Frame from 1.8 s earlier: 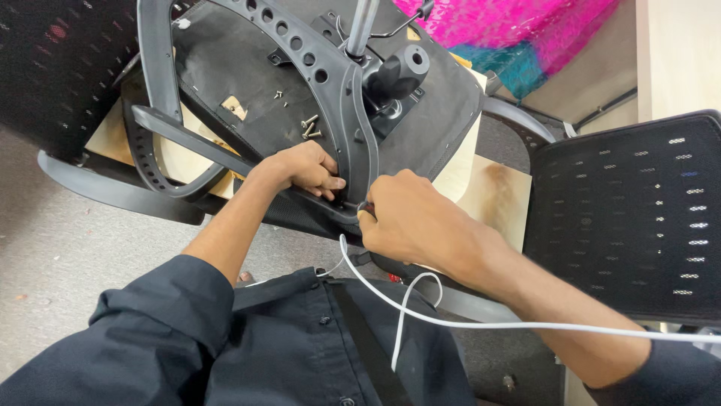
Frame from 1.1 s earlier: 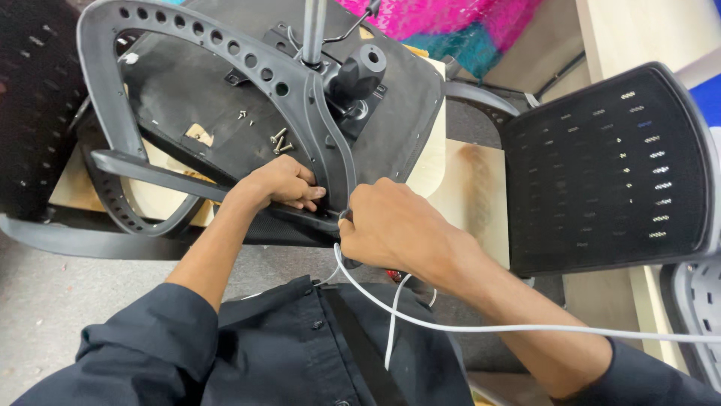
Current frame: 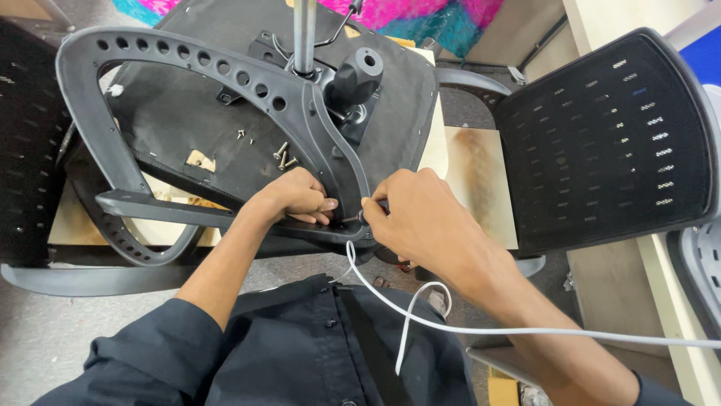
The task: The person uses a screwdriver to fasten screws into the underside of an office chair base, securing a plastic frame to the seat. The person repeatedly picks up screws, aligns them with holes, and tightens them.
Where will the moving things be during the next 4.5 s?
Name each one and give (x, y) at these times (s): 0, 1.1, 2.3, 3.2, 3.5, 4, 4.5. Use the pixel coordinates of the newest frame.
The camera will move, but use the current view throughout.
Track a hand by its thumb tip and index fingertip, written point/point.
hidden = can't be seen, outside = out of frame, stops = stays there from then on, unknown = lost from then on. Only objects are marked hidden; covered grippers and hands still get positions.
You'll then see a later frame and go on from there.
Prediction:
black and red screwdriver: (370, 212) (369, 222) (373, 209) (352, 178) stops
left hand: (334, 203)/(329, 211) (332, 201)/(325, 211) (334, 198)/(327, 205) (249, 144)/(238, 135) (243, 130)/(239, 122) (240, 136)/(240, 131) (244, 133)/(241, 125)
right hand: (363, 201)/(383, 220) (360, 238)/(381, 236) (372, 215)/(378, 202) (357, 193)/(356, 167) stops

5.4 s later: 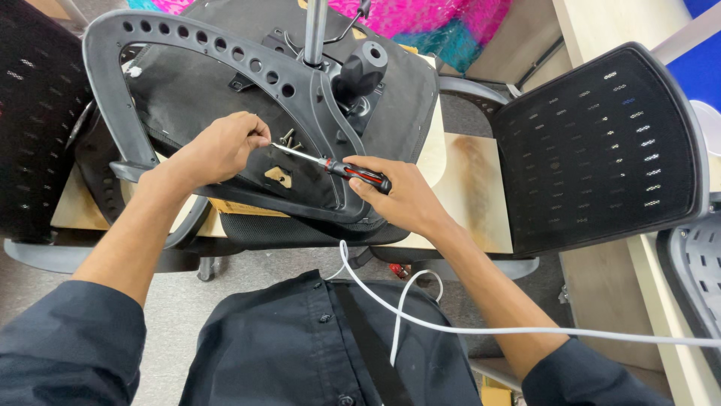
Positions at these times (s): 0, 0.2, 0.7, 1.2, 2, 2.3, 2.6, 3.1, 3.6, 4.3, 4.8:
black and red screwdriver: (345, 170) (345, 172) (342, 172) (326, 158) (261, 140) (234, 138) (222, 144) (230, 153) (227, 163) (215, 171) (213, 178)
grey perforated plastic armrest frame: (272, 80) (273, 80) (281, 78) (288, 76) (310, 91) (307, 85) (307, 81) (314, 80) stops
small metal screw: (272, 143) (271, 145) (263, 144) (236, 124) (131, 152) (86, 142) (70, 138) (84, 142) (86, 140) hidden hidden
left hand: (262, 138)/(262, 138) (262, 139)/(263, 140) (257, 137)/(260, 135) (165, 89)/(156, 89) (185, 145)/(191, 160) (184, 142)/(195, 165) (194, 145)/(204, 165) (203, 146)/(209, 165) stops
right hand: (352, 185)/(348, 161) (354, 186)/(348, 163) (363, 168)/(349, 179) (346, 167)/(334, 161) (250, 137)/(264, 125) (219, 137)/(237, 127) (208, 141)/(229, 131) (214, 149)/(235, 140) (204, 158)/(240, 166) (205, 179)/(226, 159) (190, 180)/(236, 167)

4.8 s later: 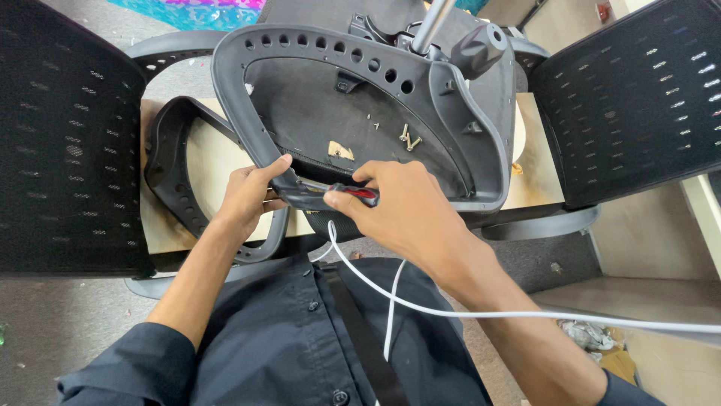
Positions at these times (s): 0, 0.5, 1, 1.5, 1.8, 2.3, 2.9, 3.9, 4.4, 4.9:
black and red screwdriver: (346, 194) (338, 188) (335, 187) (330, 182) (325, 182) (327, 182) (333, 175) (323, 180) (314, 185) (319, 180)
right hand: (333, 200)/(359, 179) (340, 206)/(340, 175) (318, 182)/(340, 194) (340, 200)/(329, 175) (308, 183)/(330, 165) (306, 199)/(320, 163) (313, 163)/(342, 162) (317, 176)/(347, 195) (321, 203)/(323, 185) (304, 184)/(345, 191)

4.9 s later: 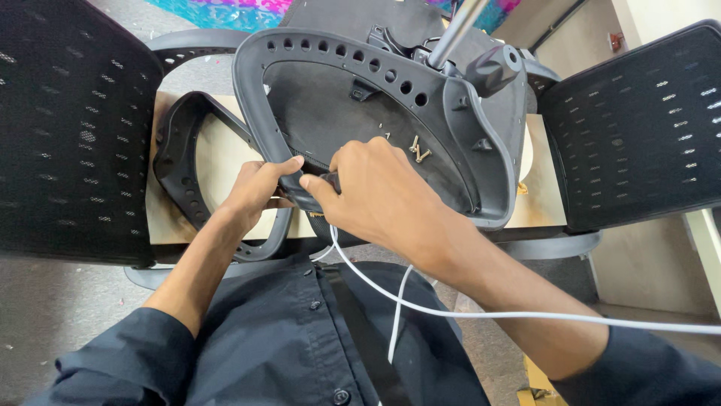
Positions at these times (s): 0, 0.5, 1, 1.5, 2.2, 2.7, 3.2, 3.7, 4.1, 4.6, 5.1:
right hand: (314, 183)/(353, 193) (327, 186)/(324, 176) (317, 192)/(343, 195) (333, 190)/(340, 189) (346, 193)/(330, 169) (326, 191)/(345, 199) (327, 182)/(357, 206) (329, 202)/(333, 178) (328, 185)/(356, 198) (345, 207)/(334, 179) (334, 183)/(354, 196)

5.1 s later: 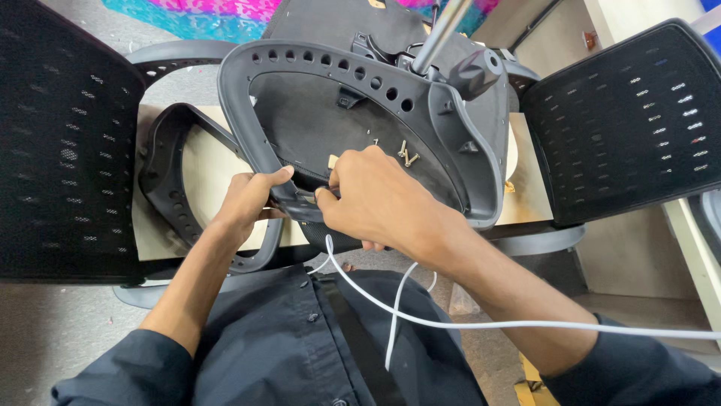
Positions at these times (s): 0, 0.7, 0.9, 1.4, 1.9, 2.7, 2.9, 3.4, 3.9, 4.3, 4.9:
black and red screwdriver: (330, 192) (322, 184) (328, 184) (322, 188) (332, 191) (317, 188) (320, 190) (315, 192) (328, 193) (316, 191) (318, 187)
right hand: (324, 194)/(344, 204) (321, 191)/(334, 197) (323, 181)/(343, 199) (323, 197)/(327, 186) (319, 192)/(351, 198) (307, 187)/(342, 204) (302, 200)/(329, 189) (314, 199)/(333, 190) (315, 190)/(346, 204) (320, 206)/(313, 186) (311, 188)/(347, 215)

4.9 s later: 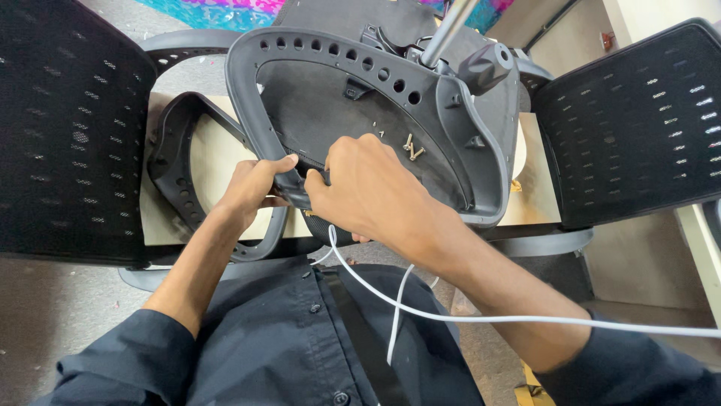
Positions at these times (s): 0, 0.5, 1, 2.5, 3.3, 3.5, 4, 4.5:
right hand: (317, 178)/(352, 207) (323, 197)/(326, 180) (325, 168)/(356, 183) (335, 209)/(316, 182) (329, 199)/(319, 165) (333, 193)/(326, 181) (327, 179)/(345, 194) (336, 190)/(330, 175)

